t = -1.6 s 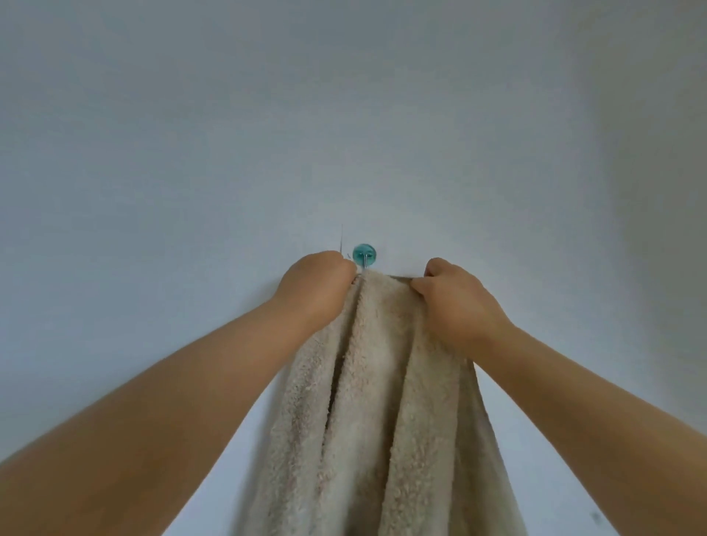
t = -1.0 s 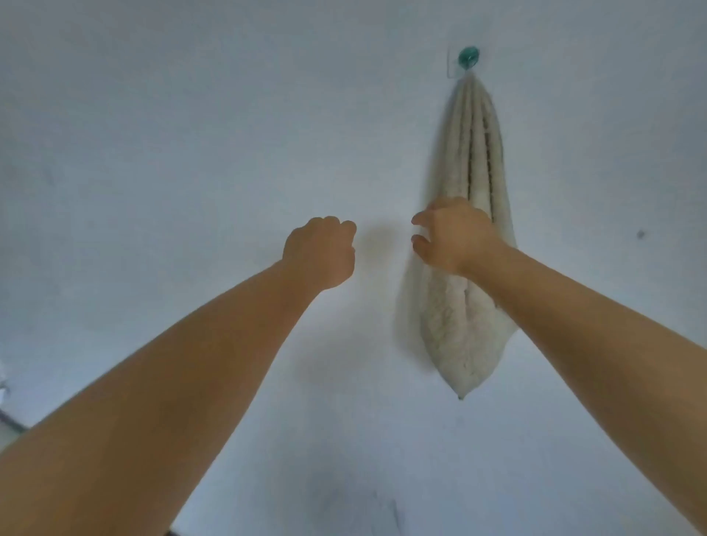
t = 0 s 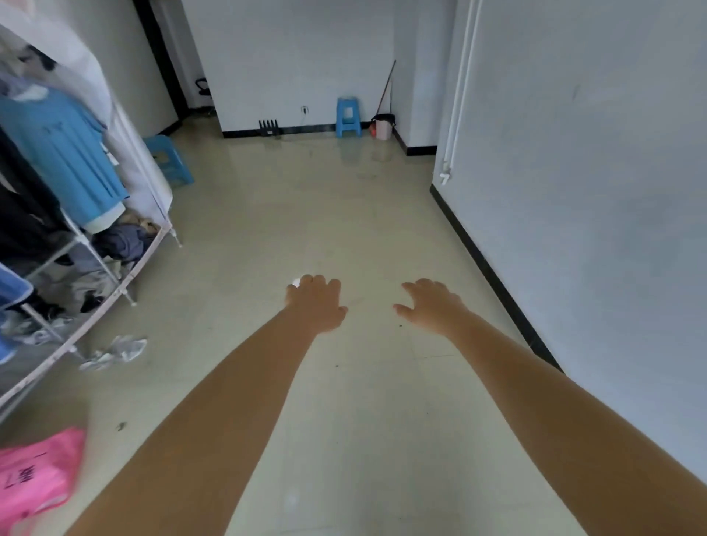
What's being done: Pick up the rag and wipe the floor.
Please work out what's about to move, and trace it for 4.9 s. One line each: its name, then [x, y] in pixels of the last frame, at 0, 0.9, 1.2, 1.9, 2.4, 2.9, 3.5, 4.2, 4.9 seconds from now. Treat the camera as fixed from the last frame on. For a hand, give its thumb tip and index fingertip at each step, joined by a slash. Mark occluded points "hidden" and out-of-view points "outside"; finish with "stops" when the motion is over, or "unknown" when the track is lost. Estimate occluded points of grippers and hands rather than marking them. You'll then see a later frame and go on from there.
left hand: [345, 302]/[334, 282] [315, 167]/[309, 165] [308, 140]/[305, 139] [316, 104]/[313, 104] [314, 92]/[312, 92] [320, 80]/[318, 80] [314, 74]/[312, 73] [320, 71]/[319, 71] [325, 75]/[325, 76]
right hand: [392, 304]/[403, 284] [334, 166]/[339, 163] [323, 138]/[327, 137] [329, 100]/[332, 99] [326, 89]/[329, 89] [328, 80]/[330, 80] [323, 73]/[325, 73] [331, 71]/[333, 71] [338, 75]/[340, 77]

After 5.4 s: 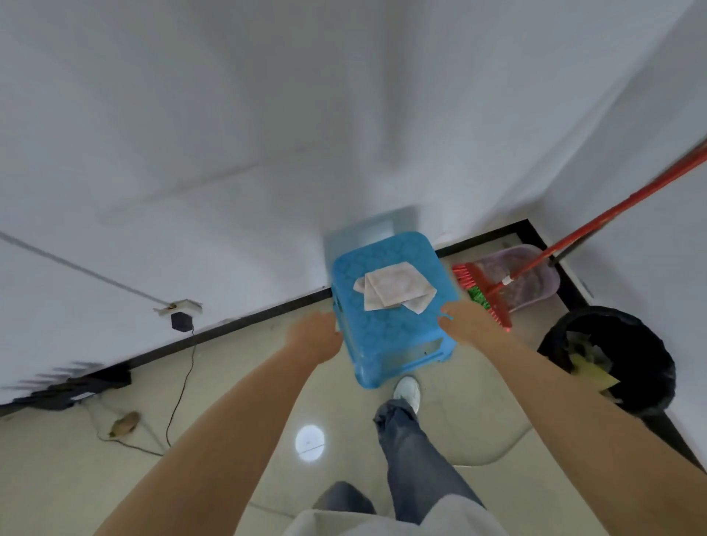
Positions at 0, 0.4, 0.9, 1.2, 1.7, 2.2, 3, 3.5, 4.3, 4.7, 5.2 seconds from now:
small white rag: [395, 287] [395, 287] [393, 283] [392, 284] [388, 281] [387, 285] [372, 274] [369, 202] [384, 308] [383, 309] [390, 319]
left hand: [339, 325]/[334, 314] [373, 279]/[364, 279] [364, 306]/[353, 304] [366, 304]/[359, 303] [373, 311]/[371, 306] [371, 306]/[373, 307] [347, 280]/[351, 284] [349, 223]/[350, 225] [368, 296]/[361, 289] [370, 328]/[362, 319] [366, 331]/[363, 321]
right hand: [440, 315]/[442, 307] [417, 269]/[415, 263] [400, 322]/[398, 309] [399, 314]/[401, 312] [381, 301]/[383, 309] [382, 305]/[384, 314] [373, 254]/[366, 255] [394, 208]/[388, 214] [406, 308]/[414, 297] [400, 324]/[401, 328] [408, 338]/[412, 340]

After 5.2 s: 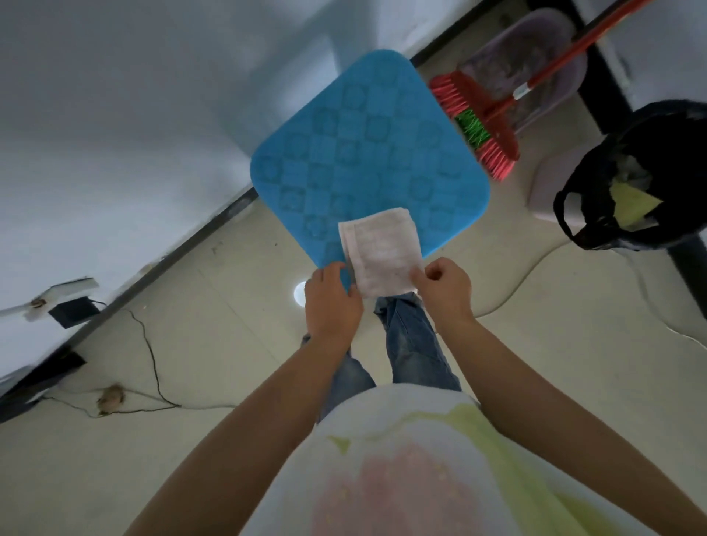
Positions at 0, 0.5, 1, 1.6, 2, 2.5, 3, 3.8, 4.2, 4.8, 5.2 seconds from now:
small white rag: [382, 252] [566, 475] outside outside outside outside outside outside outside outside outside
left hand: [349, 279]/[337, 259] [565, 429]/[576, 412] outside outside outside outside outside outside outside outside outside
right hand: [416, 271]/[427, 281] [621, 518]/[612, 492] outside outside outside outside outside outside outside outside outside

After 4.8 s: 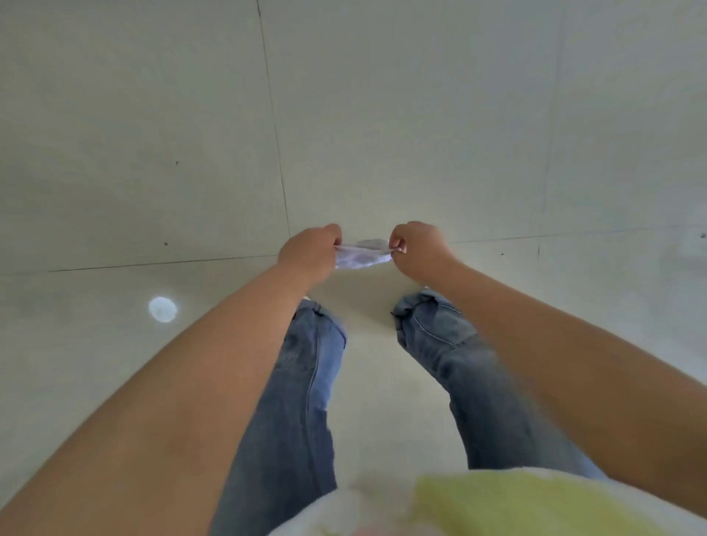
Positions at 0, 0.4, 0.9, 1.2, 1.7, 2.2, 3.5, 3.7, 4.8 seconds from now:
small white rag: [363, 255] [346, 187] [345, 173] [357, 167] [367, 128] [408, 183] [437, 102] [373, 90] [351, 130]
left hand: [322, 244]/[329, 243] [324, 169]/[326, 162] [328, 181]/[324, 181] [338, 187]/[333, 179] [350, 136]/[356, 112] [386, 187]/[390, 177] [417, 107]/[424, 85] [356, 107]/[356, 82] [338, 145]/[336, 124]
right hand: [402, 246]/[391, 243] [372, 163]/[368, 158] [356, 181]/[357, 179] [376, 197]/[380, 194] [386, 140]/[379, 112] [414, 209]/[419, 209] [447, 124]/[449, 88] [389, 107]/[383, 73] [374, 141]/[363, 113]

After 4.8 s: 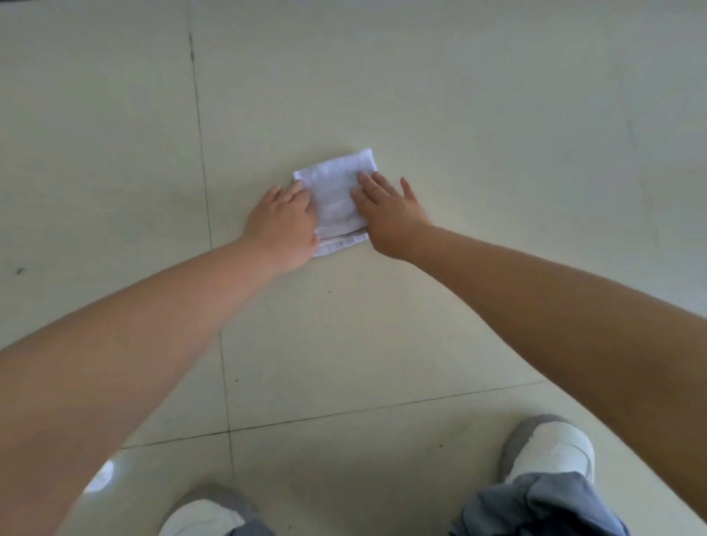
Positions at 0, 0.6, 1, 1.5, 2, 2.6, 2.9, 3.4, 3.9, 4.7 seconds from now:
small white rag: [336, 201] [457, 355] [342, 207] [333, 366] [537, 239] [444, 210] [488, 306] [534, 248] [486, 141] [543, 99]
left hand: [314, 225]/[311, 195] [422, 360]/[403, 374] [317, 244]/[308, 231] [299, 385]/[291, 391] [518, 231]/[518, 216] [425, 195]/[434, 187] [461, 286]/[467, 270] [520, 246]/[527, 213] [459, 151]/[448, 123] [519, 109]/[508, 83]
right hand: [375, 215]/[353, 177] [509, 404]/[495, 390] [369, 216]/[356, 187] [404, 405]/[372, 358] [563, 264]/[561, 232] [467, 239]/[465, 212] [525, 341]/[515, 319] [558, 275]/[545, 258] [529, 144]/[510, 133] [584, 105]/[562, 97]

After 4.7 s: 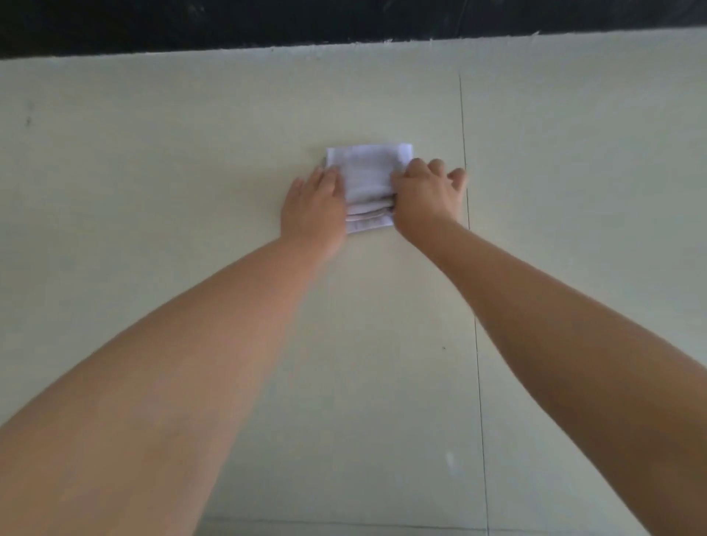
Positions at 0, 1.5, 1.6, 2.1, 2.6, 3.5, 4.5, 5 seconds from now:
small white rag: [369, 186] [505, 448] [551, 438] [434, 279] [501, 374] [480, 232] [512, 190] [581, 266]
left hand: [333, 196]/[336, 164] [444, 468]/[432, 438] [485, 468]/[467, 447] [399, 296]/[396, 264] [450, 367]/[433, 352] [453, 249]/[454, 207] [493, 219]/[480, 174] [564, 279]/[550, 231]
right hand: [410, 198]/[398, 184] [552, 491]/[534, 466] [602, 472]/[583, 453] [488, 312]/[468, 285] [536, 417]/[523, 379] [503, 227]/[495, 200] [548, 187]/[539, 157] [632, 301]/[599, 296]

